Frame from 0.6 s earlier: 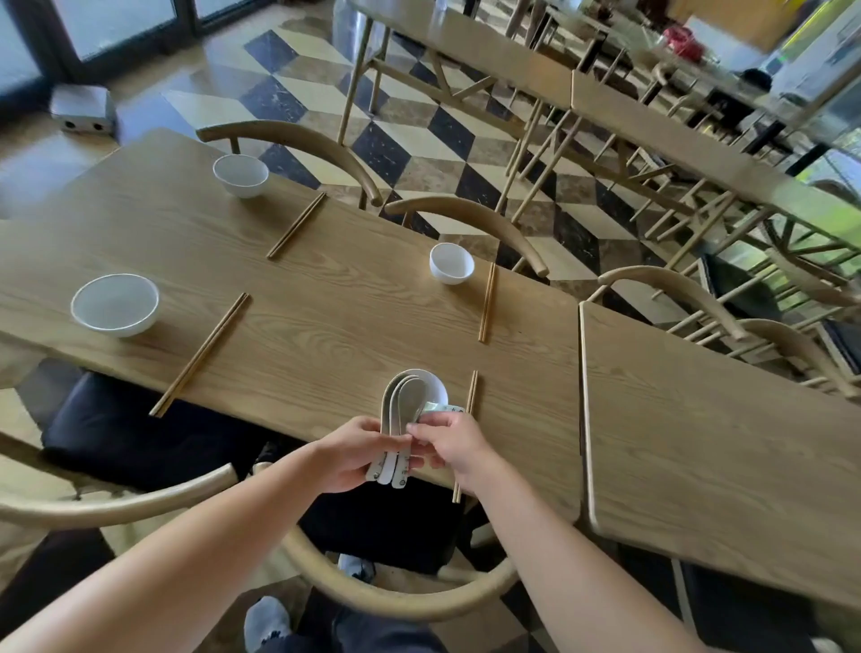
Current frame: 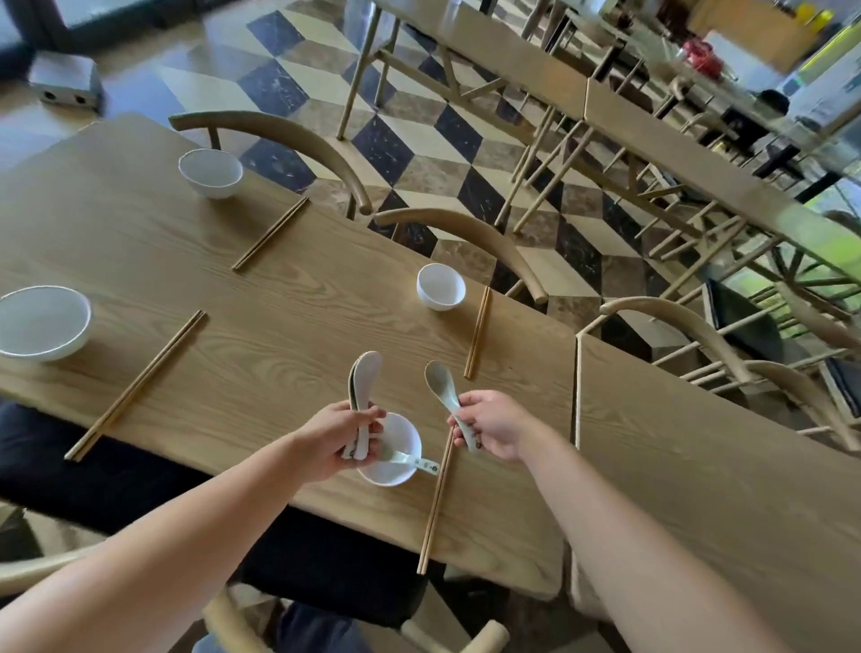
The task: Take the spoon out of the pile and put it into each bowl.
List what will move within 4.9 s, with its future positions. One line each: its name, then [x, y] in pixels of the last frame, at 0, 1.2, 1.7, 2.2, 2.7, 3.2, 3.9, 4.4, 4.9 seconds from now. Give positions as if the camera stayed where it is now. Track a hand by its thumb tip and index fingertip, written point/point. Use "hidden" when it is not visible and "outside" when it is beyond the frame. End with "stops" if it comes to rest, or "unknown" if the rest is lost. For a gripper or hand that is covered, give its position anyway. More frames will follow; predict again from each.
pale green ceramic spoon: [449, 401] [441, 288] [443, 289] [450, 293] stops
white ceramic spoon: [365, 399] [374, 331] [376, 326] [377, 337] [192, 527] [98, 533] [59, 336] [58, 339] [52, 331]
pale green ceramic spoon: [352, 401] [374, 324] [375, 320] [369, 336] [118, 570] outside outside outside outside
left hand: [382, 413]/[385, 416] [394, 330]/[396, 333] [395, 325]/[400, 328] [399, 343]/[399, 348] [142, 600]/[181, 604] outside outside outside outside
right hand: [459, 419]/[449, 411] [461, 295]/[464, 295] [466, 292]/[476, 294] [439, 338]/[439, 346] [136, 571]/[135, 575] [31, 612]/[31, 599] [53, 348]/[45, 353] [51, 341]/[53, 347] [85, 319]/[77, 330]

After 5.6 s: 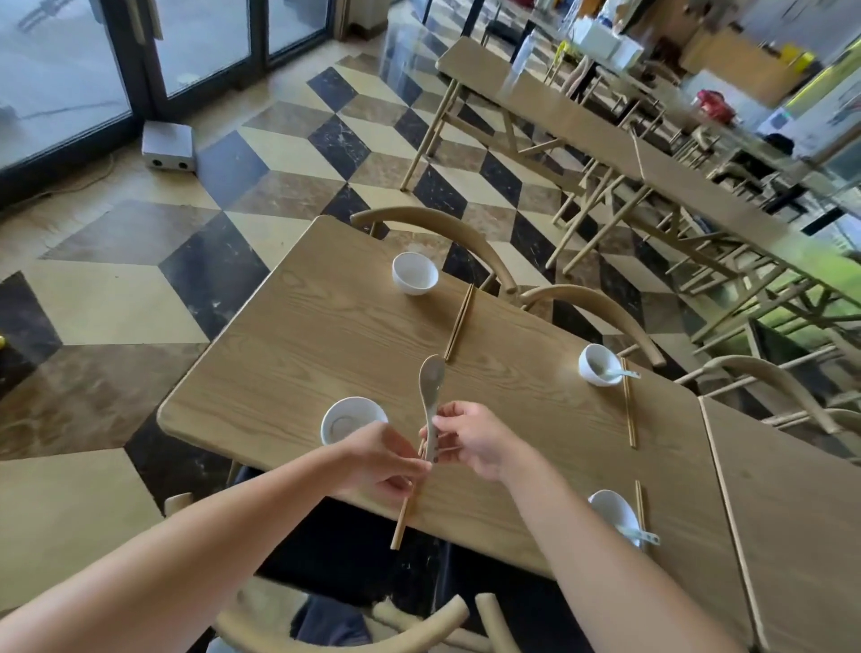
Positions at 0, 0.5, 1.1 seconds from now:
pale green ceramic spoon: [430, 403] [437, 274] [417, 278]
left hand: [431, 468]/[419, 479] [371, 344]/[347, 319] [378, 344]/[359, 313]
right hand: [433, 423]/[431, 422] [456, 283]/[454, 282] [436, 280]/[439, 280]

